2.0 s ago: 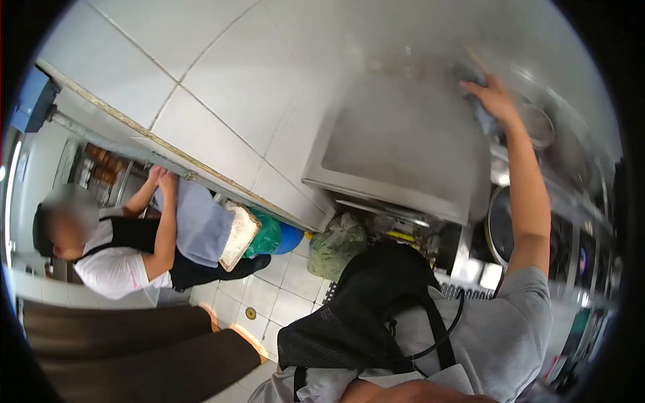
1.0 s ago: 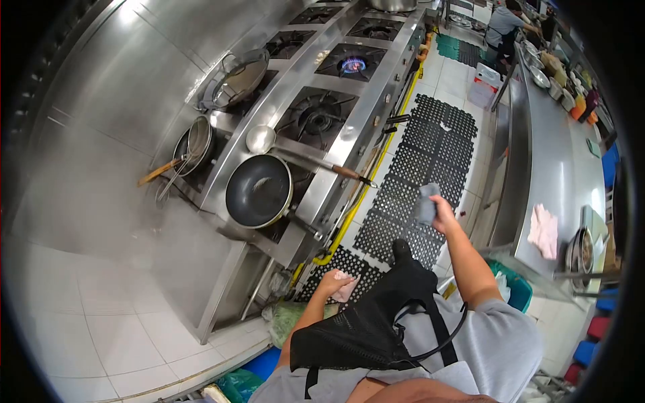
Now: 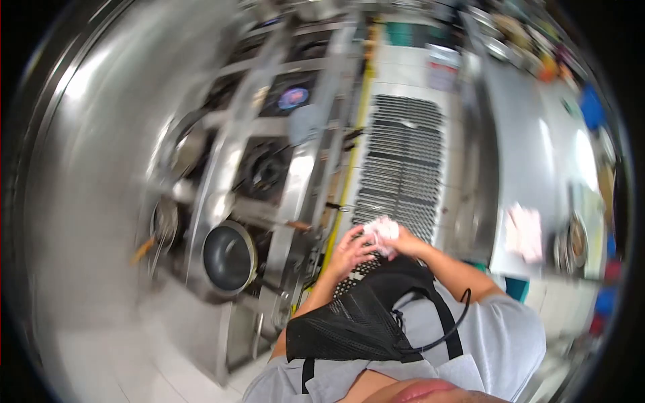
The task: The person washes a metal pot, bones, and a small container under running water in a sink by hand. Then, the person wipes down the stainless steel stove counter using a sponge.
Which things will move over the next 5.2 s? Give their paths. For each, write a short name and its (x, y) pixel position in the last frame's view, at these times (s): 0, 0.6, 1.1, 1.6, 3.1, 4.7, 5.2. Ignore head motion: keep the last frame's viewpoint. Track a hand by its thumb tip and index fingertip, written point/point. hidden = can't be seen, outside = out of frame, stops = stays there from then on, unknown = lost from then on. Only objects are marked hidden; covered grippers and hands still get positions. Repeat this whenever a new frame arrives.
crumpled pink cloth: (382, 234) hidden hidden hidden (589, 86) hidden hidden
left hand: (359, 240)/(361, 229) (372, 173)/(375, 177) (356, 144)/(357, 149) (352, 147)/(355, 155) (350, 161)/(346, 162) unknown

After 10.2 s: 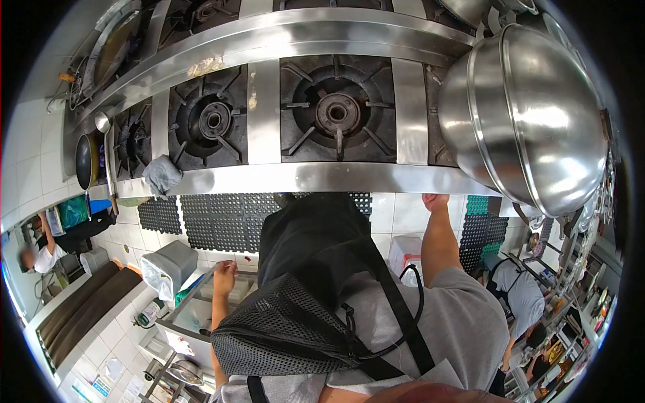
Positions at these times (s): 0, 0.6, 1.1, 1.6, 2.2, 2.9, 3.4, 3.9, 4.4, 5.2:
left hand: (233, 261)/(233, 261) (232, 263)/(233, 263) (199, 288)/(202, 290) (246, 284)/(245, 282) (254, 297)/(254, 299) (249, 300)/(251, 301) (251, 301)/(253, 301) (212, 303)/(215, 303) (168, 291)/(171, 292) (125, 278)/(129, 279)
right hand: (442, 177)/(436, 181) (378, 211)/(382, 216) (408, 203)/(403, 204) (443, 182)/(437, 178) (444, 184)/(437, 180) (445, 190)/(431, 187) (316, 210)/(325, 214) (245, 224)/(254, 225) (223, 218)/(228, 214) (95, 241)/(97, 237)

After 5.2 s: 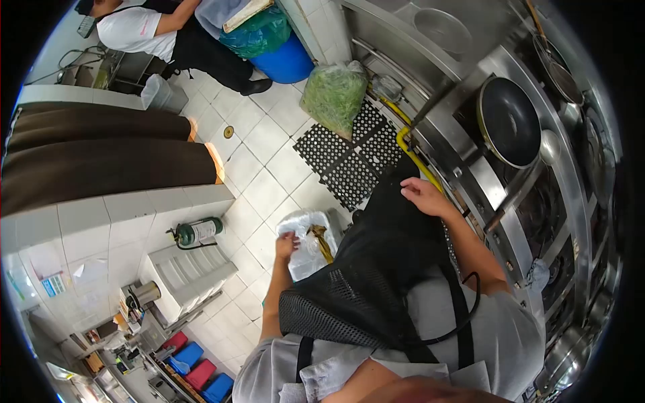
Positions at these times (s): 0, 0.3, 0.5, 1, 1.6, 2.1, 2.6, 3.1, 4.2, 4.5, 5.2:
metal pot: (442, 31) (442, 31) (442, 31) (442, 31) (442, 31) (442, 31) (442, 31) (442, 31) (447, 21) (442, 6) hidden
left hand: (294, 229)/(295, 232) (270, 192)/(271, 196) (273, 188)/(274, 192) (235, 168)/(238, 172) (240, 168)/(242, 173) (248, 146)/(249, 149) (319, 21)/(322, 26) outside (443, 2)/(439, 2) (447, 3)/(449, 3) unknown
right hand: (403, 189)/(404, 184) (350, 100)/(349, 98) (326, 62)/(330, 61) outside outside outside outside outside (503, 3)/(507, 6) (503, 10)/(508, 11) unknown

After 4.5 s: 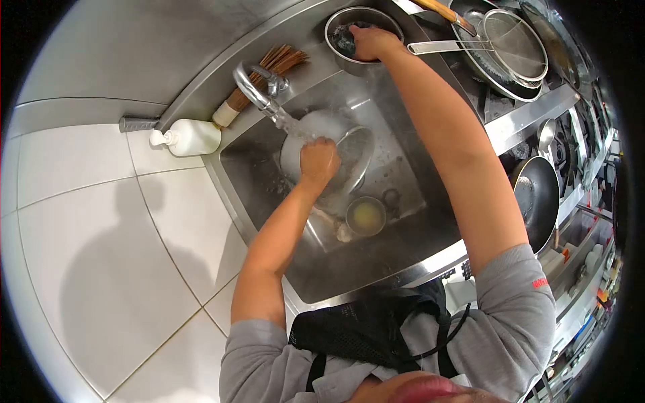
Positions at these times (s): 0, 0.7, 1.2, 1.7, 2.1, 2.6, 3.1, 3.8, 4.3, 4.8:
metal pot: (328, 156) hidden hidden (327, 158) (323, 162) (326, 158) (320, 162) (306, 168) stops
green scouring pad: (347, 38) hidden hidden hidden (370, 161) hidden hidden hidden hidden (330, 143)

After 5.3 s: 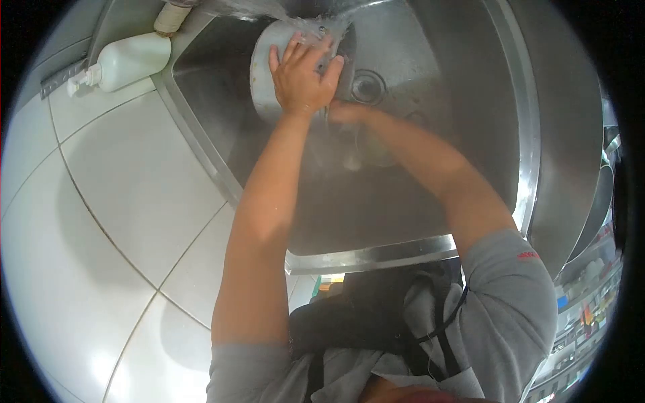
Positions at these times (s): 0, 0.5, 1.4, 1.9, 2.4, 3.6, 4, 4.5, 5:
left hand: (340, 58)/(332, 40) (342, 59)/(337, 36) (341, 61)/(334, 41) (338, 61)/(329, 48) (337, 63)/(327, 47) (328, 78)/(326, 52) stops
right hand: (317, 114)/(317, 112) (332, 111)/(325, 105) (330, 105)/(325, 96) (326, 95)/(319, 85) (321, 92)/(313, 79) (320, 99)/(316, 78) (321, 90)/(317, 68) (312, 101)/(307, 89) (309, 131)/(302, 112)

